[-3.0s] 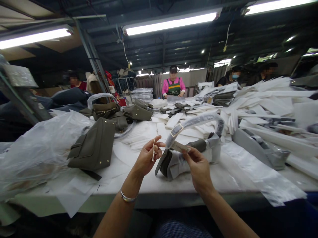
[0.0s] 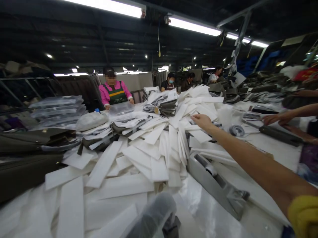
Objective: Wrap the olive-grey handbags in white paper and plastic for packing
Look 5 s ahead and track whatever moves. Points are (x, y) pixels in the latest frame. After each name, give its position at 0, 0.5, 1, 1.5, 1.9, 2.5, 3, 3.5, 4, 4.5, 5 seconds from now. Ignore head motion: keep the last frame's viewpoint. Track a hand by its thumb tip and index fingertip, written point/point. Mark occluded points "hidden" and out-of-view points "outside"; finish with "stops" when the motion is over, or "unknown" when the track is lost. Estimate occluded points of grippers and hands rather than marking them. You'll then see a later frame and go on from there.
coiled strap in plastic wrap: hidden (197, 122) (193, 144) outside hidden hidden hidden hidden hidden hidden hidden
right hand: (187, 119)/(188, 123) (189, 121)/(192, 122) (192, 163)/(196, 154) unknown

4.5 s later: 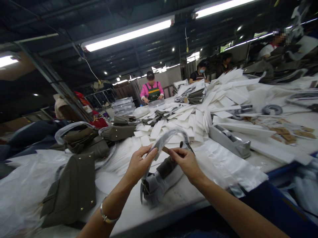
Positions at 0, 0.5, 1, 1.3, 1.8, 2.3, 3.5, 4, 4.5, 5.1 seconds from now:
olive handbag wrapped in white paper: (164, 176) (162, 177) (164, 175) (162, 176) (158, 178) (160, 178) (175, 159) (166, 174) (170, 167) (170, 166)
brown hang tag with string: (167, 151) (167, 160) (167, 160) (166, 159) (167, 163) hidden hidden hidden hidden hidden
left hand: (157, 149)/(158, 144) (162, 153)/(165, 153) (161, 151)/(153, 137) (161, 151)/(150, 137) (159, 154)/(156, 146) (161, 158)/(160, 152) (162, 168)/(166, 152) (164, 159)/(162, 152) (161, 152)/(155, 149) (157, 153)/(151, 148)
right hand: (168, 151)/(167, 154) (167, 157)/(162, 155) (164, 152)/(162, 155) (166, 154)/(162, 152) (170, 160)/(168, 156) (165, 161)/(163, 157) (164, 160)/(164, 158) (166, 157)/(162, 154) (236, 135)/(240, 141) (251, 151)/(255, 154)

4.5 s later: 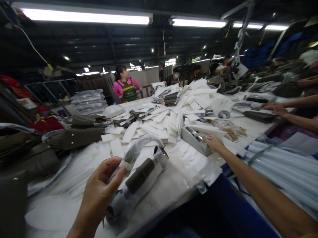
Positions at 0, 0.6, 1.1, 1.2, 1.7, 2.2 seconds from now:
olive handbag wrapped in white paper: (138, 182) (138, 179) (135, 183) (132, 189) (130, 194) (133, 192)
left hand: (127, 165)/(120, 160) (123, 165)/(117, 158) (132, 166)/(127, 159) (132, 168)/(128, 161) (130, 172)/(129, 163) (132, 172)/(131, 164)
right hand: (202, 136)/(205, 141) (212, 149)/(215, 152) (141, 175)/(141, 176) (133, 171)/(135, 175) (131, 169)/(138, 176) (134, 167)/(141, 176)

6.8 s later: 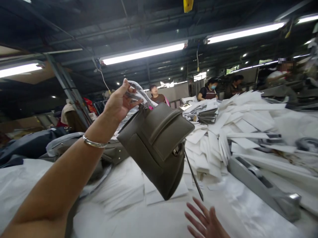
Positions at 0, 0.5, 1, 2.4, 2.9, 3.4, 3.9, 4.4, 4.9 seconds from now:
olive handbag with gold clasp: (157, 147) outside outside outside outside outside outside (173, 234) outside
white wrapping paper sheet: hidden hidden hidden (91, 226) (91, 226) (91, 226) (91, 226) (87, 223) (138, 184)
left hand: (125, 80)/(128, 88) (128, 138)/(131, 161) (175, 168)/(171, 169) outside outside outside outside outside outside

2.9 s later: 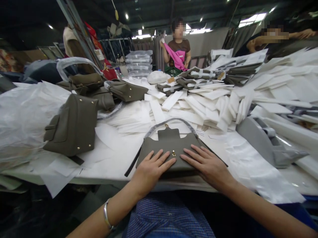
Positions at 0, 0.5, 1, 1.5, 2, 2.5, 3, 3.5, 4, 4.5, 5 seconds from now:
olive handbag with gold clasp: (171, 153) (170, 155) (167, 155) (171, 153) (166, 159) (172, 159) (172, 161) (174, 172) (173, 160) stops
white wrapping paper sheet: (109, 136) (109, 136) (109, 136) (107, 133) (146, 120) (154, 131) (160, 137) (163, 147) (173, 157) (174, 160) (176, 159)
left hand: (162, 170)/(175, 161) (178, 190)/(180, 167) (173, 183)/(177, 165) (177, 181)/(181, 167) (172, 184)/(175, 165) (174, 184)/(178, 166) (173, 180)/(181, 168) (174, 184)/(182, 174) (173, 185)/(180, 173) (173, 197)/(176, 190) (175, 174)/(175, 156)
right hand: (196, 165)/(181, 156) (184, 166)/(177, 160) (105, 151)/(108, 137) (112, 134)/(111, 133) (161, 117)/(164, 109) (172, 140)/(163, 130) (184, 142)/(170, 134) (196, 160)/(181, 146) (190, 177)/(175, 161) (184, 182)/(173, 166) (186, 175)/(179, 159)

